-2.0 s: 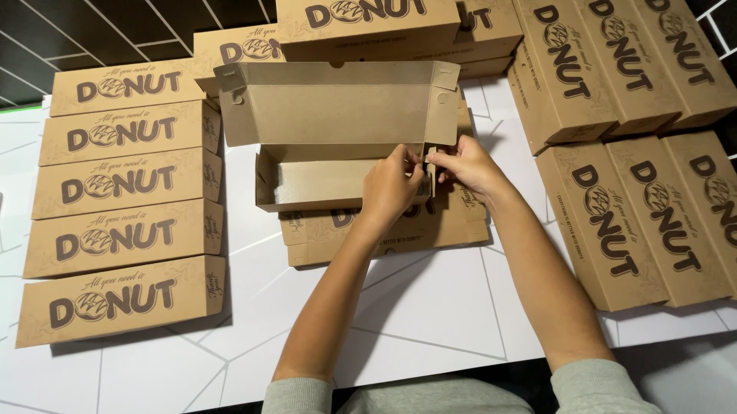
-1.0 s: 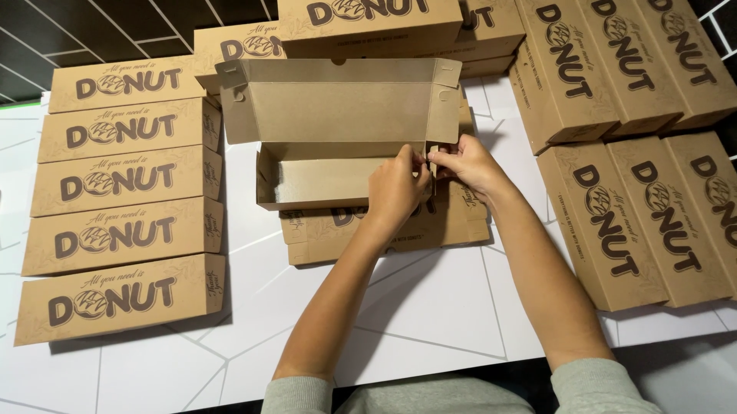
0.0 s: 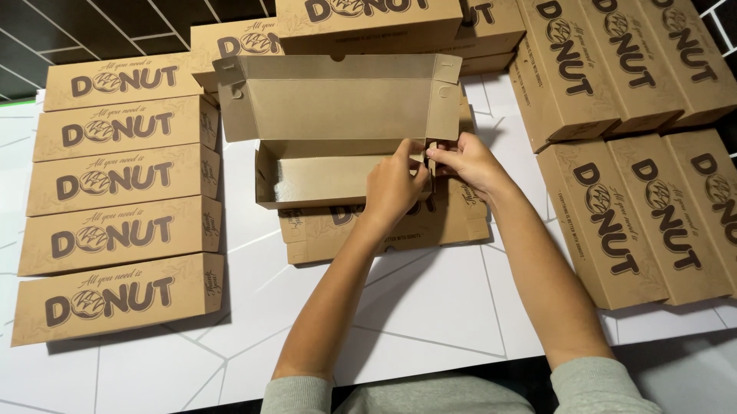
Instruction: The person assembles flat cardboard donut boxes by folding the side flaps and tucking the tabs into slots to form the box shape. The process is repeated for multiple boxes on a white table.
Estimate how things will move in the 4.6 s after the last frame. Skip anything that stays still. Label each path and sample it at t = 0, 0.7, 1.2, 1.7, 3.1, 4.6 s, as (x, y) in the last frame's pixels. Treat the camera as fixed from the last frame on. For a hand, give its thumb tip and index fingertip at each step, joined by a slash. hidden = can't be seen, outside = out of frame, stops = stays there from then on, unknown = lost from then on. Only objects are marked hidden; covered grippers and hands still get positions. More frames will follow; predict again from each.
folded brown cardboard donut box: (343, 145) (343, 145) (343, 145) (353, 143) (368, 141) (381, 133)
left hand: (421, 169)/(420, 152) (424, 167)/(422, 154) (420, 167)/(421, 159) (425, 182)/(434, 167) (283, 157)/(279, 161) (294, 162)/(294, 161)
right hand: (418, 152)/(430, 146) (425, 151)/(430, 147) (418, 151)/(425, 150) (430, 159)/(431, 156) (442, 130)/(470, 108) (320, 168)/(298, 149)

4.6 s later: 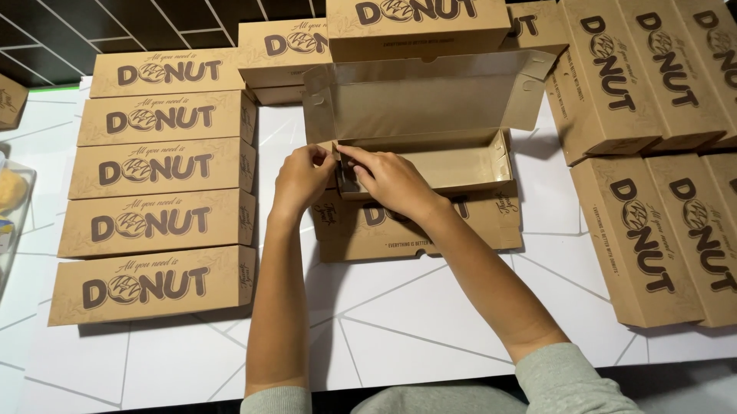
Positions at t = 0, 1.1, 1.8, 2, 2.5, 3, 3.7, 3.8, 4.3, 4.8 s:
folded brown cardboard donut box: (421, 138) (421, 137) (422, 136) (423, 141) (404, 138) (398, 142) (399, 146) (399, 146) (397, 144) (393, 145)
left hand: (332, 162)/(329, 161) (346, 163)/(337, 160) (341, 156)/(335, 150) (340, 159)/(333, 150) (321, 160)/(317, 163) (310, 151)/(291, 171) (271, 109)/(289, 102) (288, 115)/(295, 104) (296, 120)/(290, 106) (292, 128)/(291, 101)
right hand: (360, 170)/(339, 150) (363, 172)/(338, 149) (366, 174)/(350, 156) (384, 171)/(367, 156) (528, 97)/(547, 60) (506, 103)/(516, 96) (508, 105)/(505, 110) (506, 110)/(509, 103) (484, 121)/(489, 89) (494, 111)/(490, 85)

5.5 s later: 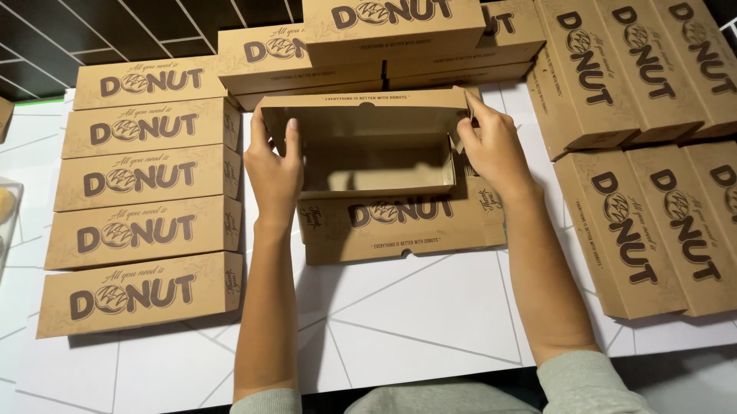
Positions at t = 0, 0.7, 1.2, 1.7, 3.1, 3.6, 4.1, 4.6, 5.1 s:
folded brown cardboard donut box: (368, 144) (368, 145) (344, 156) (304, 172) (306, 168) (301, 166) (336, 167) (393, 137) (401, 145)
left hand: (290, 125)/(268, 101) (267, 139)/(262, 105) (371, 153)/(379, 149) (408, 156)/(394, 157) (399, 159)/(390, 156) (396, 159)/(393, 151) (402, 169)/(413, 147) (268, 153)/(256, 107) (288, 134)/(297, 125)
right hand: (466, 122)/(465, 92) (468, 116)/(462, 91) (443, 131)/(439, 99) (402, 167)/(393, 130) (410, 160)/(403, 150) (406, 163)/(401, 141) (444, 143)/(432, 114) (498, 112)/(488, 91) (477, 104)/(510, 60)

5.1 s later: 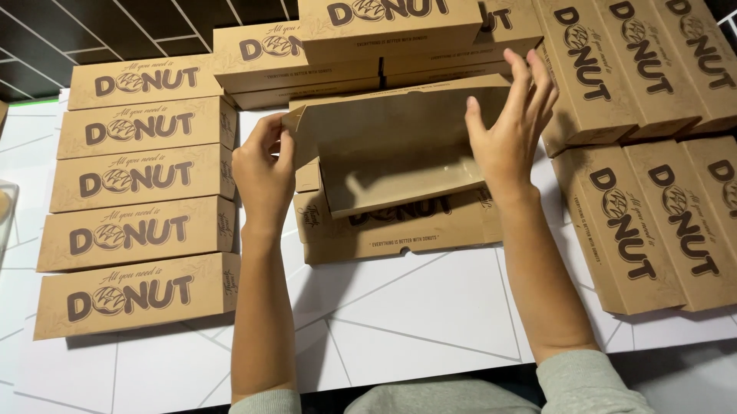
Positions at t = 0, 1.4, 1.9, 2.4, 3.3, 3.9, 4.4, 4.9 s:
folded brown cardboard donut box: (397, 144) (467, 154) (420, 158) (381, 163) (382, 151) (387, 147) (388, 150) (393, 162)
left hand: (284, 134)/(292, 124) (381, 162)/(380, 148) (326, 152)/(328, 111) (278, 154)/(283, 117) (277, 141)/(285, 118) (288, 147)/(294, 112) (288, 157)/(303, 119) (328, 157)/(332, 118)
right hand: (474, 101)/(506, 56) (384, 161)/(390, 145) (393, 181)/(363, 158) (474, 163)/(477, 113) (490, 147)/(457, 117) (491, 128)/(475, 94) (493, 142)/(462, 110) (472, 130)/(452, 118)

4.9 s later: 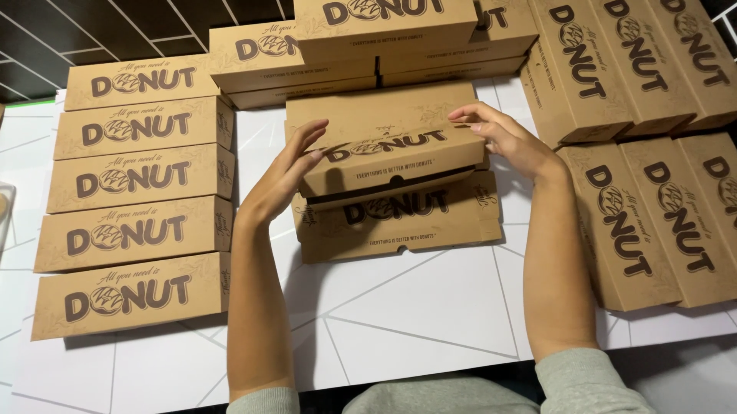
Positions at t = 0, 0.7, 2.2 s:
left hand: (324, 154)/(328, 116) (357, 156)/(340, 137) (341, 147)/(310, 127)
right hand: (468, 126)/(448, 115) (431, 145)/(434, 123) (426, 126)/(456, 103)

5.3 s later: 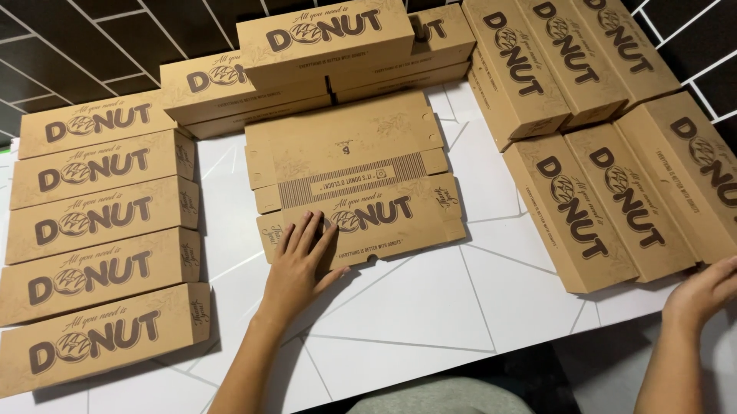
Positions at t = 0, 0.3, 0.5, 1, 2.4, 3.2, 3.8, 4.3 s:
folded brown cardboard donut box: (698, 175) (673, 174) stops
left hand: (350, 269)/(335, 225) (337, 260)/(329, 245) (311, 247)/(309, 240) (263, 222)/(269, 221) (243, 144)/(236, 143) (267, 276)/(248, 259) (310, 285)/(292, 272) (288, 277)/(271, 271)

